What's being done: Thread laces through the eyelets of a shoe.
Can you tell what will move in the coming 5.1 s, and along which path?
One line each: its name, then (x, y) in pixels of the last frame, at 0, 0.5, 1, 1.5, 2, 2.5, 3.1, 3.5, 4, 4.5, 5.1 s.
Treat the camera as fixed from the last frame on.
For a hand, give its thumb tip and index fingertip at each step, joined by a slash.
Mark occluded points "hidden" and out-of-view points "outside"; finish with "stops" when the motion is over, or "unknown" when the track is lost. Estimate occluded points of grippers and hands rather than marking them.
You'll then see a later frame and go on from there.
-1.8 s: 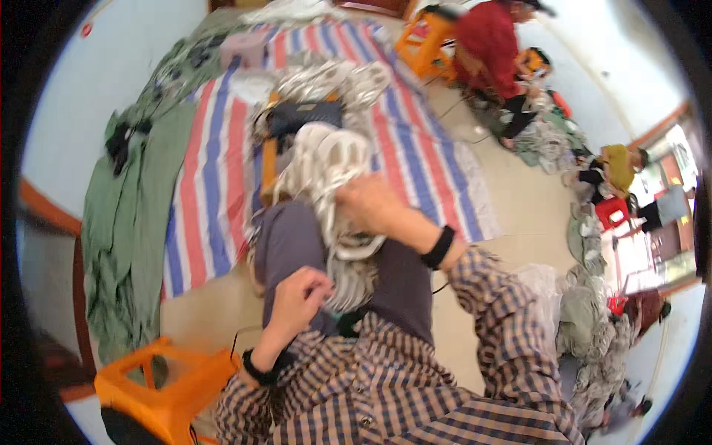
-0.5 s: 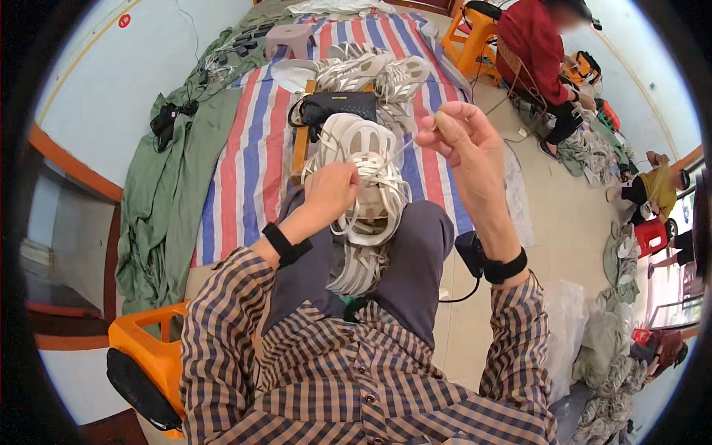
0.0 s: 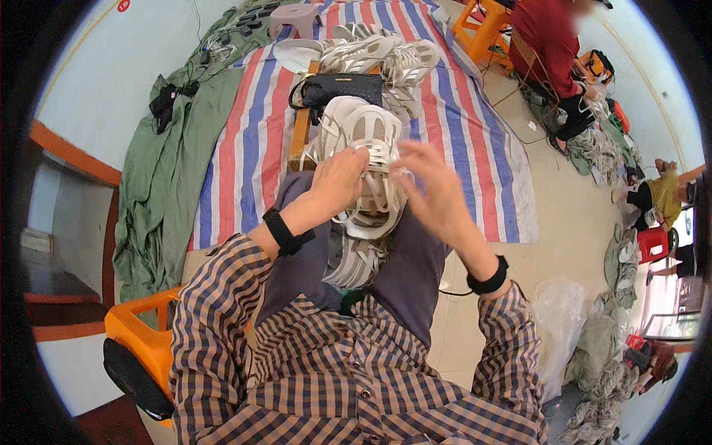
left hand: (357, 172)/(360, 166) (366, 172)/(368, 164) (367, 166)/(370, 161) (349, 169)/(353, 155) (334, 194)/(336, 184) (323, 194)/(327, 185) (330, 193)/(333, 186) (323, 195)/(328, 186) (331, 196)/(331, 190) stops
right hand: (397, 175)/(398, 165) (391, 199)/(392, 171) (391, 187)/(387, 172) (393, 172)/(391, 160) (387, 181)/(385, 170) (365, 181)/(360, 155) (394, 173)/(386, 151) (368, 184)/(365, 153) (389, 173)/(369, 146) (394, 171)/(398, 161) (429, 167)/(425, 163)

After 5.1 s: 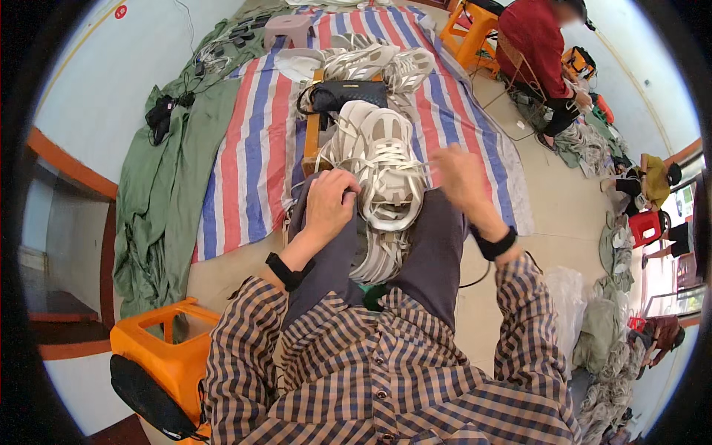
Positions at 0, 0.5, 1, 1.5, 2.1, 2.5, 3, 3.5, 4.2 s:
left hand: (349, 194)/(353, 190) (361, 187)/(362, 174) (377, 193)/(378, 189) (356, 210)/(365, 209) (374, 160)/(375, 153) (350, 168)/(350, 157) (367, 158)/(367, 154) (361, 171)/(353, 161) (354, 155)/(351, 154)
right hand: (440, 164)/(435, 161) (442, 211)/(442, 211) (467, 213)/(467, 197) (485, 231)/(485, 219) (425, 205)/(424, 193) (427, 202)/(426, 195) (532, 203)/(525, 202) (487, 225)/(483, 221) (430, 191)/(425, 185)

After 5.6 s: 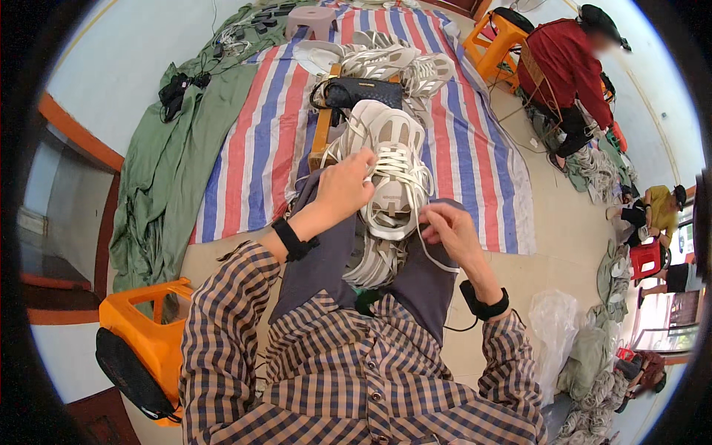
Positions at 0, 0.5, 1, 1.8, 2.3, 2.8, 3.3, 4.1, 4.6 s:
left hand: (366, 181)/(369, 164) (370, 180)/(366, 164) (372, 180)/(368, 165) (375, 178)/(371, 167) (376, 180)/(374, 165) (374, 185)/(383, 173) (374, 186)/(378, 182) (378, 178)/(374, 174) (381, 159)/(382, 157)
right hand: (430, 213)/(420, 212) (391, 173)/(393, 173) (383, 187)/(392, 184) (391, 177)/(393, 171) (428, 177)/(429, 171) (424, 215)/(425, 204) (422, 216)/(425, 205) (418, 220)/(402, 224) (466, 232)/(462, 221)

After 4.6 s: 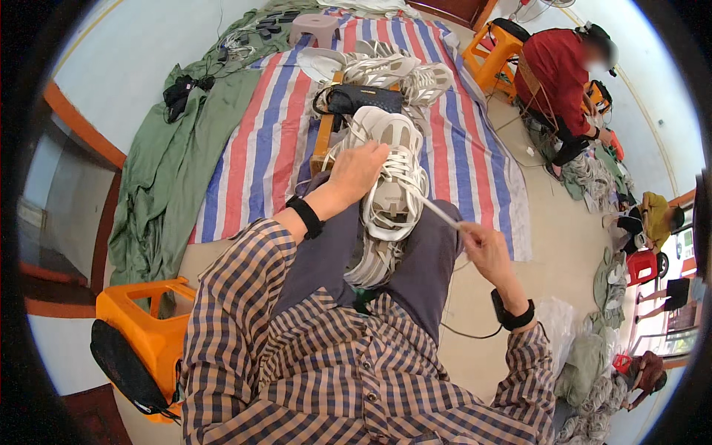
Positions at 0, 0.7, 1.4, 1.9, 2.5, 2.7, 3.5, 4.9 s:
left hand: (380, 162)/(380, 160) (366, 203)/(371, 194) (372, 230)/(378, 225) (352, 211)/(354, 208) (277, 196)/(279, 194) (245, 181)/(248, 180) (300, 195)/(301, 186) (375, 180)/(379, 166)
right hand: (462, 234)/(458, 223) (432, 209)/(433, 196) (422, 211)/(421, 198) (425, 192)/(424, 184) (441, 168)/(442, 167) (420, 171)/(424, 169) (407, 210)/(416, 190) (424, 198)/(430, 187)

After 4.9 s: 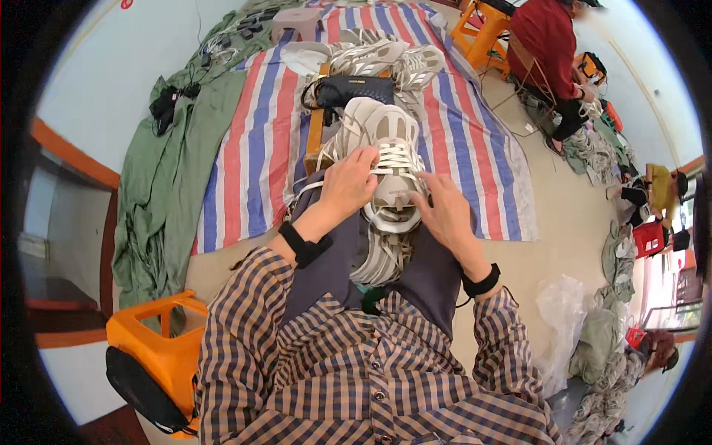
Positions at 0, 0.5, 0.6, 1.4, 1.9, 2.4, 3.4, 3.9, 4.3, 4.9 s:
left hand: (371, 173)/(374, 159) (358, 167)/(359, 159) (363, 169)/(360, 159) (374, 180)/(371, 158) (373, 177)/(372, 157) (377, 177)/(374, 159) (381, 180)/(376, 159) (369, 176)/(374, 160) (375, 175)/(373, 170) (379, 171)/(372, 177)
right hand: (424, 189)/(430, 176) (437, 190)/(436, 177) (430, 192)/(432, 179) (410, 173)/(409, 168) (428, 176)/(427, 173) (416, 173)/(417, 170) (416, 173)/(415, 168) (412, 175)/(414, 169) (409, 170)/(407, 165) (400, 168)/(405, 170)

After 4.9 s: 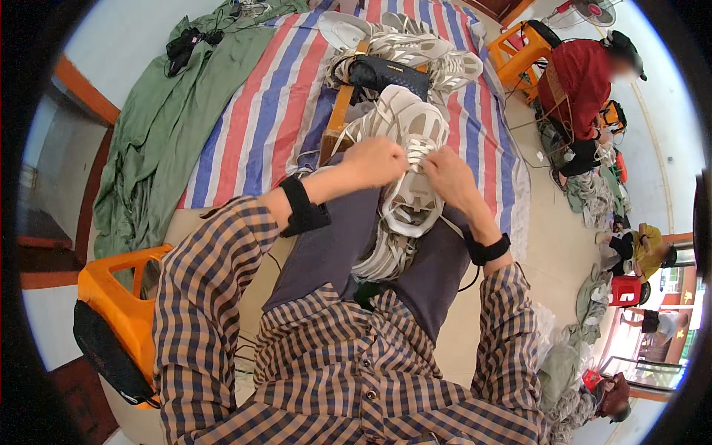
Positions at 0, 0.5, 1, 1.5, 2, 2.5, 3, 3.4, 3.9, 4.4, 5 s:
left hand: (403, 168)/(393, 171) (405, 179)/(405, 150) (388, 185)/(401, 176) (387, 183)/(404, 173) (387, 186)/(400, 161) (398, 179)/(401, 165) (393, 178)/(396, 175) (399, 186)/(394, 168) (390, 178)/(390, 160) (377, 169)/(378, 163) (374, 167)/(374, 164)
right hand: (421, 169)/(425, 171) (441, 197)/(441, 176) (443, 202)/(441, 187) (432, 199)/(437, 191) (451, 192)/(456, 189) (428, 202)/(442, 179) (434, 202)/(447, 177) (435, 201)/(446, 178) (433, 201)/(445, 179) stops

